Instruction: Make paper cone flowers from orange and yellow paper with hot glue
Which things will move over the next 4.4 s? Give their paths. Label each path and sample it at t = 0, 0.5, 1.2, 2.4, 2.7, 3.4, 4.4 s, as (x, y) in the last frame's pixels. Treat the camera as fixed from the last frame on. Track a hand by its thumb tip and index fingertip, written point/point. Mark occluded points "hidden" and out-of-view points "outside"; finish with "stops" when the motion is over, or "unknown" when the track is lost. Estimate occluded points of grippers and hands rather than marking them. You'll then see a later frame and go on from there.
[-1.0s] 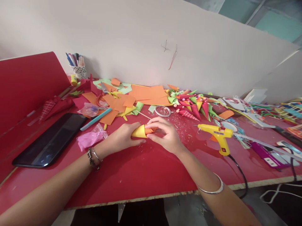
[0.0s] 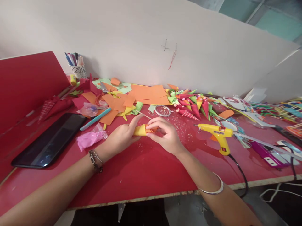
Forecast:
yellow paper cone with orange center: (140, 131) (140, 130) (136, 132) (141, 126) (139, 129) (140, 127) (142, 124)
left hand: (139, 135)/(142, 116) (139, 132)/(141, 113) (135, 132)/(139, 116) (138, 130)/(140, 124) (138, 135)/(137, 136) (136, 131)/(135, 129) (140, 132)/(138, 127)
right hand: (149, 134)/(147, 131) (149, 134)/(146, 131) (147, 142)/(139, 138) (152, 129)/(150, 129) (151, 130)/(148, 131) (151, 129)/(149, 131) (151, 129)/(147, 127)

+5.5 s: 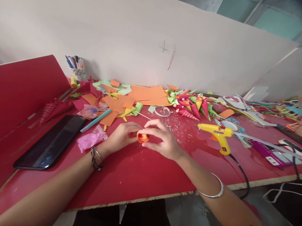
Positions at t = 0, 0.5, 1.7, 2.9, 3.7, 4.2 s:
yellow paper cone with orange center: (142, 136) (143, 136) (142, 132) (141, 133) (141, 127) (142, 125)
left hand: (144, 137)/(144, 136) (144, 137)/(144, 135) (148, 138)/(142, 143) (147, 143)/(146, 142) (138, 132)/(137, 129) (139, 132)/(138, 128)
right hand: (144, 144)/(140, 134) (145, 143)/(140, 131) (150, 127)/(145, 123) (148, 132)/(142, 127) (152, 129)/(149, 128) (151, 127)/(150, 128)

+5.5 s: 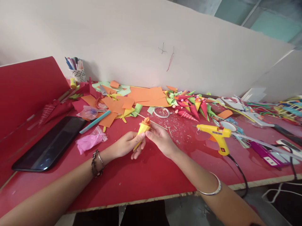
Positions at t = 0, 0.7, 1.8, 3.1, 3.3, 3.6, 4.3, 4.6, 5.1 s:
yellow paper cone with orange center: (142, 131) (150, 127) (151, 127) (164, 153) stops
plastic bag of pink clay: (90, 141) (90, 141) (89, 141) (138, 134) (140, 135) (142, 137) (129, 126) (126, 124) (117, 129)
small pink clay ball: hidden hidden hidden hidden hidden hidden (159, 118) (154, 119) (153, 123)
left hand: (147, 134)/(143, 149) (147, 140)/(137, 149) (97, 141)/(96, 130) (144, 139)/(142, 128) (144, 140)/(143, 129) (146, 141)/(146, 131) (129, 130)/(128, 123) (129, 132)/(129, 115) (79, 142)/(83, 126)
right hand: (146, 132)/(142, 126) (150, 126)/(146, 126) (149, 133)/(151, 131) (145, 135)/(140, 131) (143, 139)/(139, 137) (143, 140)/(142, 142) (164, 117)/(161, 113) (157, 121)/(155, 119) (156, 124)/(151, 125)

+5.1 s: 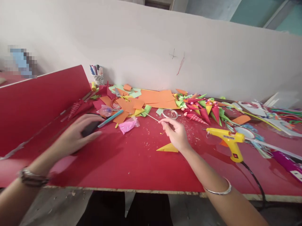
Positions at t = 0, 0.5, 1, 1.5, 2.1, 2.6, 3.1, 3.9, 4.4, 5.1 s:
yellow paper cone with orange center: (169, 148) (169, 148) (169, 148) (169, 148) (166, 146) (150, 135) (148, 123) (144, 126) (141, 129) (144, 127)
small pink clay ball: (161, 122) (159, 122) (163, 122) (168, 118) (161, 121) (166, 121) (166, 122) (163, 120) (161, 120) (165, 120)
left hand: (98, 132)/(101, 120) (68, 135)/(69, 121) (69, 135)/(70, 121) (166, 153)/(161, 137) (175, 153)/(175, 147) (155, 141)/(161, 136) (147, 125)/(155, 122) (150, 135)/(152, 123) (150, 126)/(153, 131) (152, 132)/(152, 126)
right hand: (163, 123)/(159, 123) (161, 123)/(158, 124) (162, 122)/(159, 120) (166, 119)/(165, 126) (162, 122)/(157, 118) (164, 121)/(163, 120) (164, 121)/(165, 126) (161, 123)/(161, 131) (162, 121)/(160, 121) (165, 119)/(160, 121)

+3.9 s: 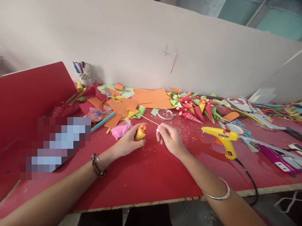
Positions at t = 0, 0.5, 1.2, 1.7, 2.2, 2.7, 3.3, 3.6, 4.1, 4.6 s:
small pink clay ball: (160, 124) (158, 123) (161, 123) (161, 122) (161, 121) (151, 130) stops
left hand: (147, 141)/(148, 126) (147, 131)/(150, 135) (149, 137)/(148, 130) (149, 137)/(148, 133) (149, 138)/(148, 134) (150, 142)/(150, 138) (146, 139)/(145, 134) (143, 138)/(144, 131) (144, 139)/(145, 132) (147, 142)/(148, 126)
right hand: (158, 127)/(158, 135) (158, 125)/(157, 124) (162, 122)/(156, 124) (162, 122)/(157, 118) (163, 122)/(159, 117) (153, 133)/(150, 129) (154, 130)/(152, 122) (152, 131)/(146, 128) stops

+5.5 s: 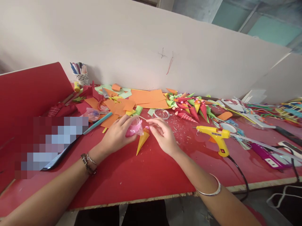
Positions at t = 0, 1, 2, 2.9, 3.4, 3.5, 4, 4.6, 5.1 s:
yellow paper cone with orange center: (143, 141) (143, 141) (142, 134) (139, 126) (141, 126) stops
plastic bag of pink clay: (134, 129) (140, 132) (118, 128) stops
small pink clay ball: (147, 127) hidden hidden (148, 117) (149, 115) (150, 116) stops
small pink clay ball: hidden (158, 120) (153, 127) (156, 122) (158, 121) (159, 120) (152, 125) stops
left hand: (135, 132)/(138, 117) (140, 134)/(144, 121) (137, 138)/(140, 130) (140, 131)/(136, 134) (143, 132)/(141, 136) (143, 133)/(141, 137) (144, 133)/(141, 138) (144, 133)/(143, 137) (144, 133)/(143, 135)
right hand: (152, 127)/(147, 122) (162, 119)/(158, 121) (154, 124)/(154, 124) (156, 122)/(154, 120) (159, 120)/(155, 117) (160, 119)/(158, 118) (155, 127)/(151, 123) (153, 128)/(149, 126) (157, 125)/(154, 120)

